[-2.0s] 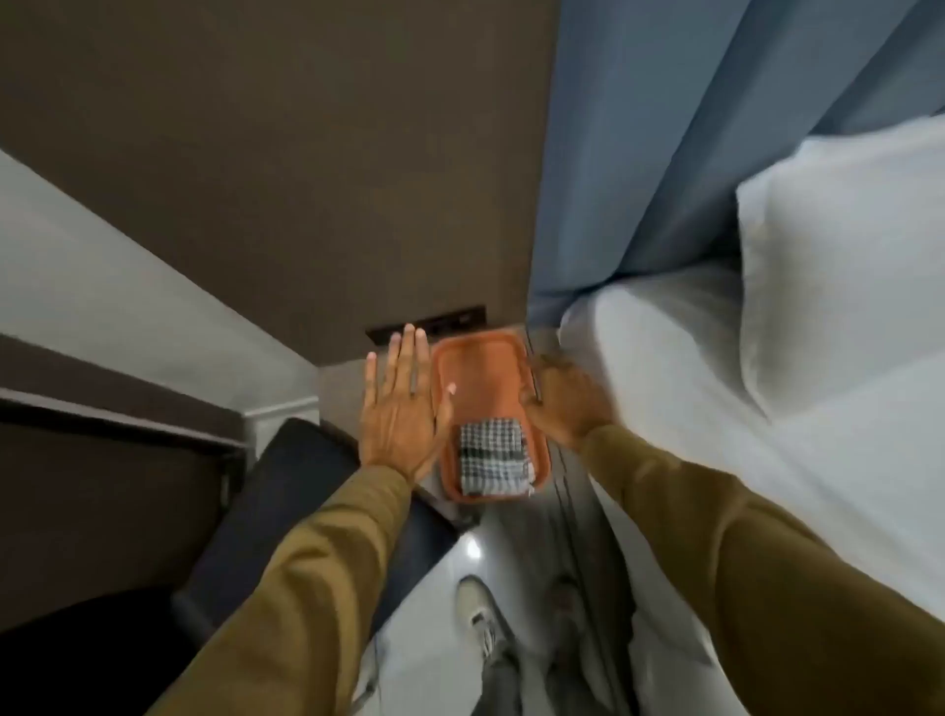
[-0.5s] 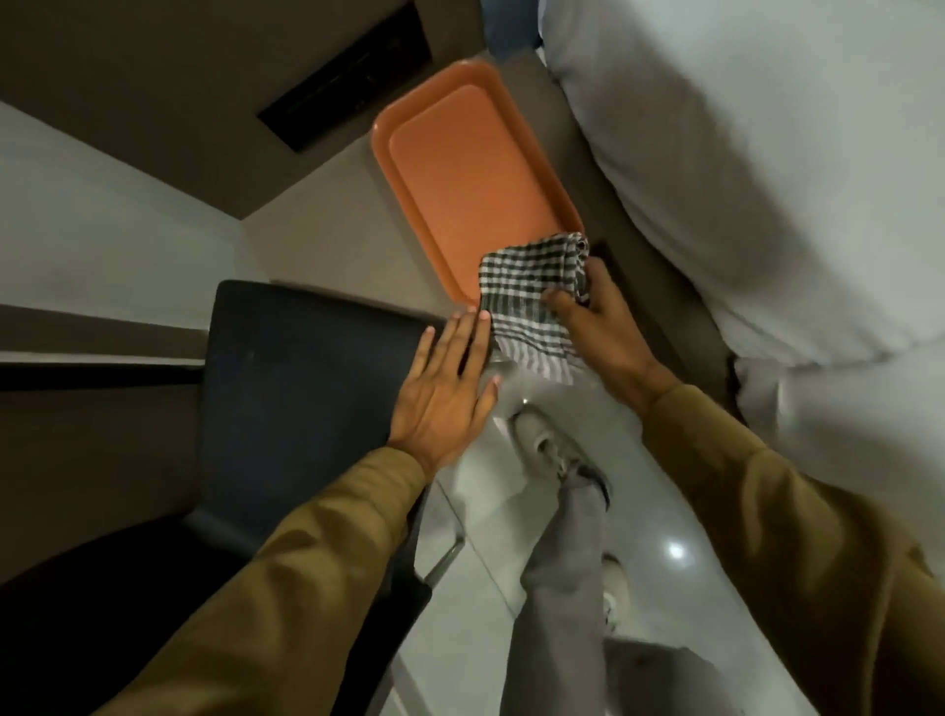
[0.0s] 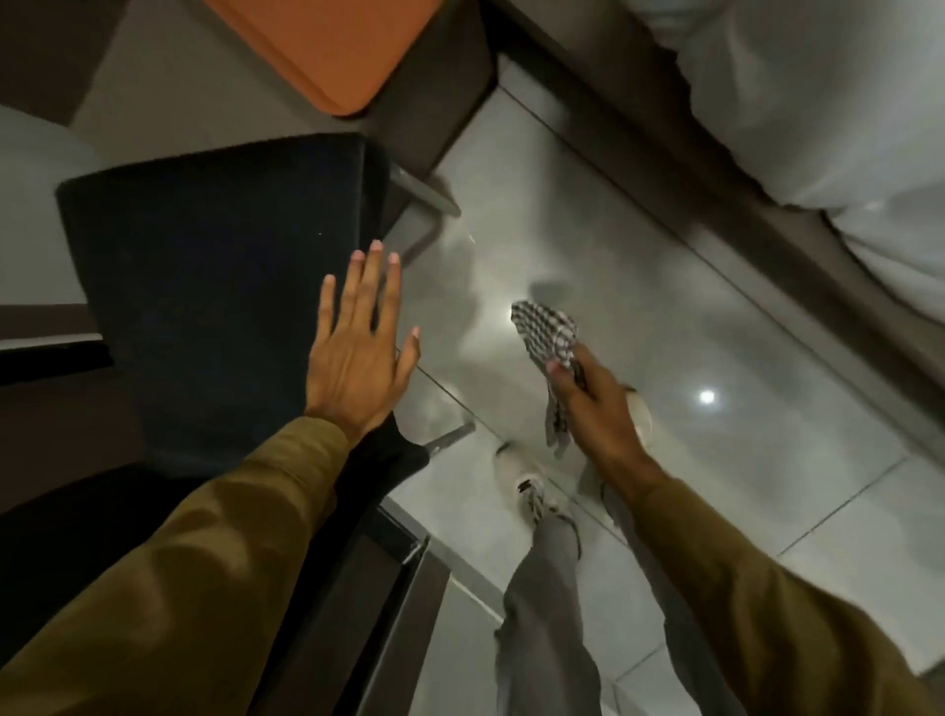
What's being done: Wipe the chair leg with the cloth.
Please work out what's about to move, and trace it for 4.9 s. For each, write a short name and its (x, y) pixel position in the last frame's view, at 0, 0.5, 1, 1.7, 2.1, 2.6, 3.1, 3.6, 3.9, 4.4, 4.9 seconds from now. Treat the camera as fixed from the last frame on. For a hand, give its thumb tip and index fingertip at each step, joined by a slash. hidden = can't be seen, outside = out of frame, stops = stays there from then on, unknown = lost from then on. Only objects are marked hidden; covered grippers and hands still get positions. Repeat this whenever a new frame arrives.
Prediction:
black and white checkered cloth: (548, 348) (443, 459) (447, 424) (444, 424) (450, 422) (438, 428) (423, 428) (444, 420) (434, 422) (424, 427) (455, 398)
left hand: (416, 323)/(386, 252) (421, 355)/(390, 296) (416, 348)/(386, 295) (416, 347)/(386, 295) (417, 350)/(391, 296) (417, 350)/(391, 296) (416, 349)/(392, 295) (418, 348)/(391, 294) (418, 350)/(394, 295) (417, 348)/(391, 293) (405, 308)/(384, 250)
right hand: (553, 365)/(547, 343) (433, 478)/(431, 468) (458, 430)/(456, 420) (456, 425)/(456, 416) (461, 423)/(460, 415) (445, 450)/(450, 428) (435, 440)/(431, 426) (449, 427)/(444, 419) (445, 425)/(438, 416) (422, 435)/(420, 425) (469, 390)/(459, 403)

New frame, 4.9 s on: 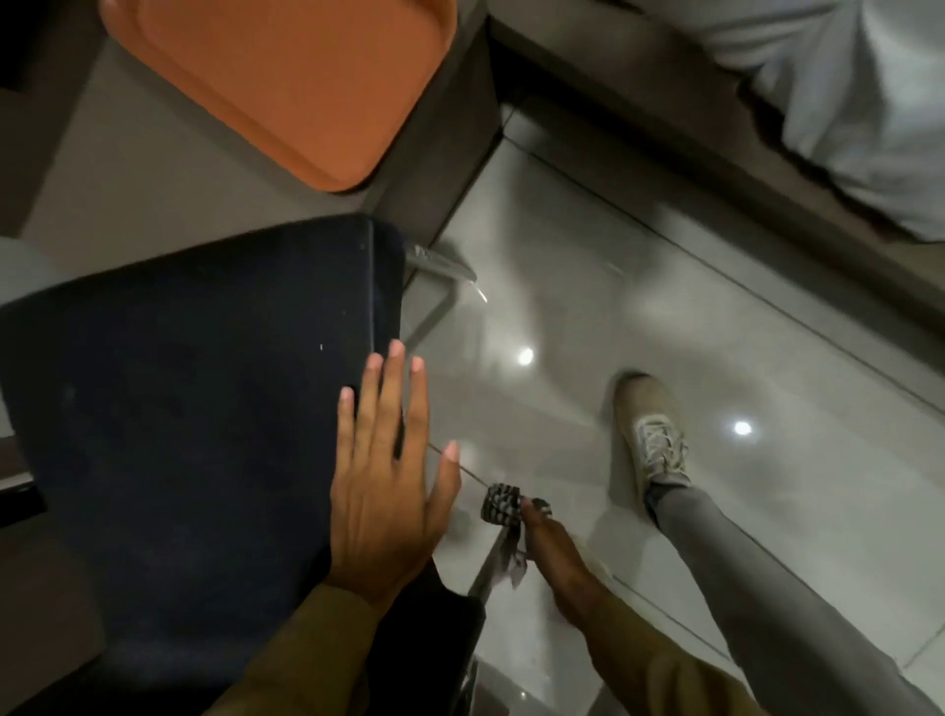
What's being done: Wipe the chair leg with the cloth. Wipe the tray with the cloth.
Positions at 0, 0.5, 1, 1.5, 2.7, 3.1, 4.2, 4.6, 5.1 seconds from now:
black and white checkered cloth: (506, 514) (477, 227) (432, 244) (418, 237) (429, 235) (419, 209) (433, 239) (431, 236) (420, 227)
left hand: (445, 432)/(408, 357) (379, 135)/(333, 79) (378, 138)/(333, 80) (389, 137)/(341, 79) (390, 135)/(343, 84) (382, 138)/(331, 79) (382, 135)/(343, 80) (384, 127)/(346, 79) (380, 139)/(347, 91)
right hand: (522, 499)/(508, 511) (500, 212)/(470, 234) (449, 236)/(443, 225) (445, 239)/(435, 200) (435, 234)/(437, 234) (433, 220)/(428, 201) (449, 227)/(430, 219) (451, 244)/(439, 222) (434, 244)/(426, 214)

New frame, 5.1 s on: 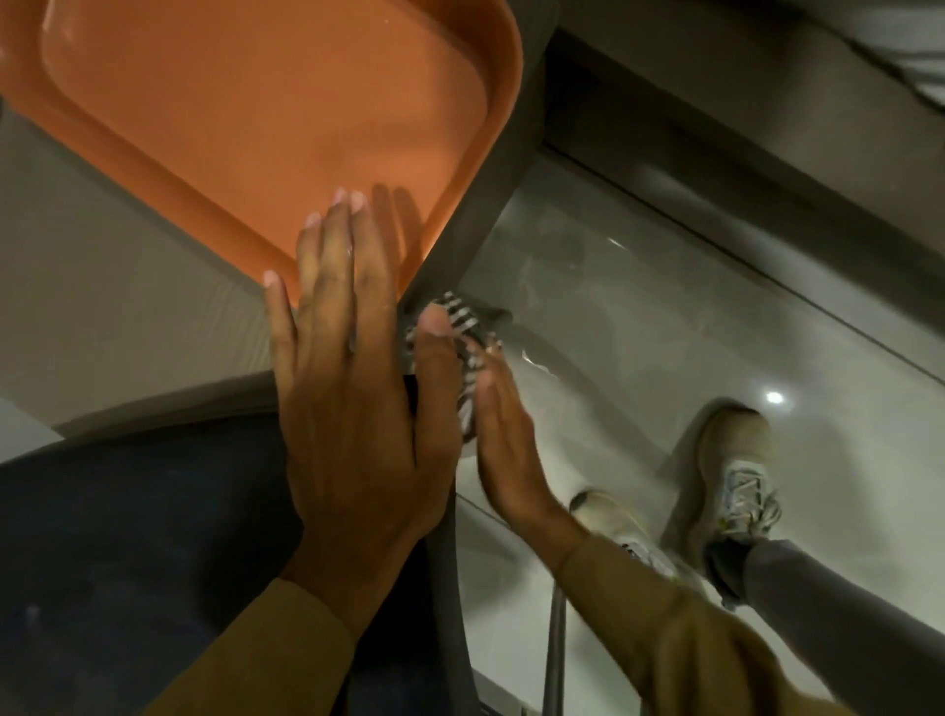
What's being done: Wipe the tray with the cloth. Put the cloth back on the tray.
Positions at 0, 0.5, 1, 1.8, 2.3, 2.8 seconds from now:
black and white checkered cloth: (462, 340) (474, 314) (506, 247) outside (217, 50) (327, 140)
left hand: (416, 308)/(356, 211) (404, 311)/(352, 218) (223, 123)/(341, 114) outside (261, 126)/(47, 158) (367, 226)/(294, 158)
right hand: (483, 366)/(468, 317) (471, 357)/(447, 356) outside/(463, 156) outside (332, 37)/outside (439, 145)/(404, 115)

